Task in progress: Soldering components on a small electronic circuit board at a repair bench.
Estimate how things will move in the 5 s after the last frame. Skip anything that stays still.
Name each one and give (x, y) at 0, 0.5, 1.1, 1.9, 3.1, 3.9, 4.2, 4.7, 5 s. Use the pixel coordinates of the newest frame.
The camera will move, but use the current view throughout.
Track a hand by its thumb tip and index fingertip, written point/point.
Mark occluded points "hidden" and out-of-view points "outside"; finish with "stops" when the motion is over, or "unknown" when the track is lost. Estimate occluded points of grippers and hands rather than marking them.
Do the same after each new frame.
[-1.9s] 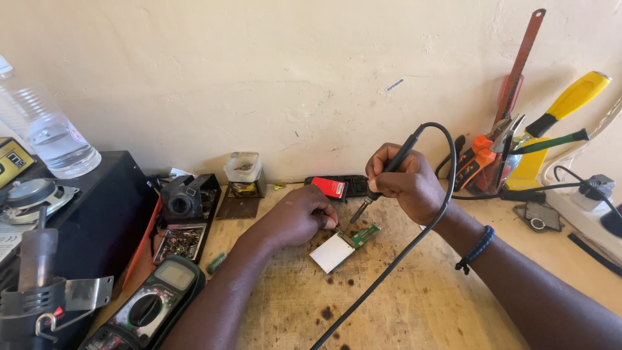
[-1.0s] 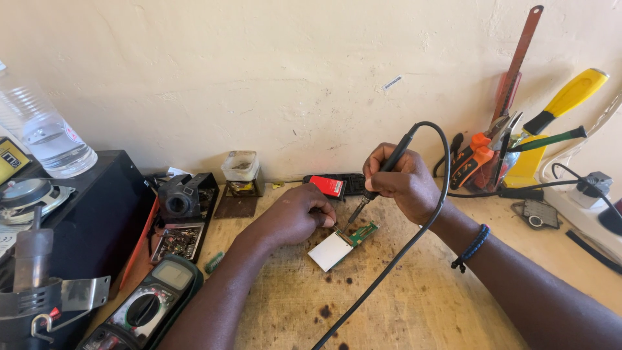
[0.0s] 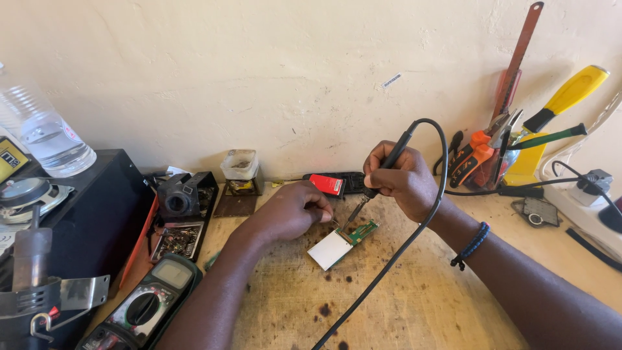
black corded soldering iron: (382, 170) (383, 171) (381, 172) (365, 186) (361, 215) stops
green circuit board with white display: (342, 244) (342, 244) (336, 225) (315, 208) stops
left hand: (331, 219)/(329, 218) (328, 229)/(325, 232) (337, 244)/(318, 222) (317, 224)/(301, 203) (313, 219)/(303, 196) stops
right hand: (366, 180)/(372, 171) (368, 179)/(373, 173) (365, 174)/(373, 170) (348, 194)/(355, 185) (341, 211)/(348, 211) stops

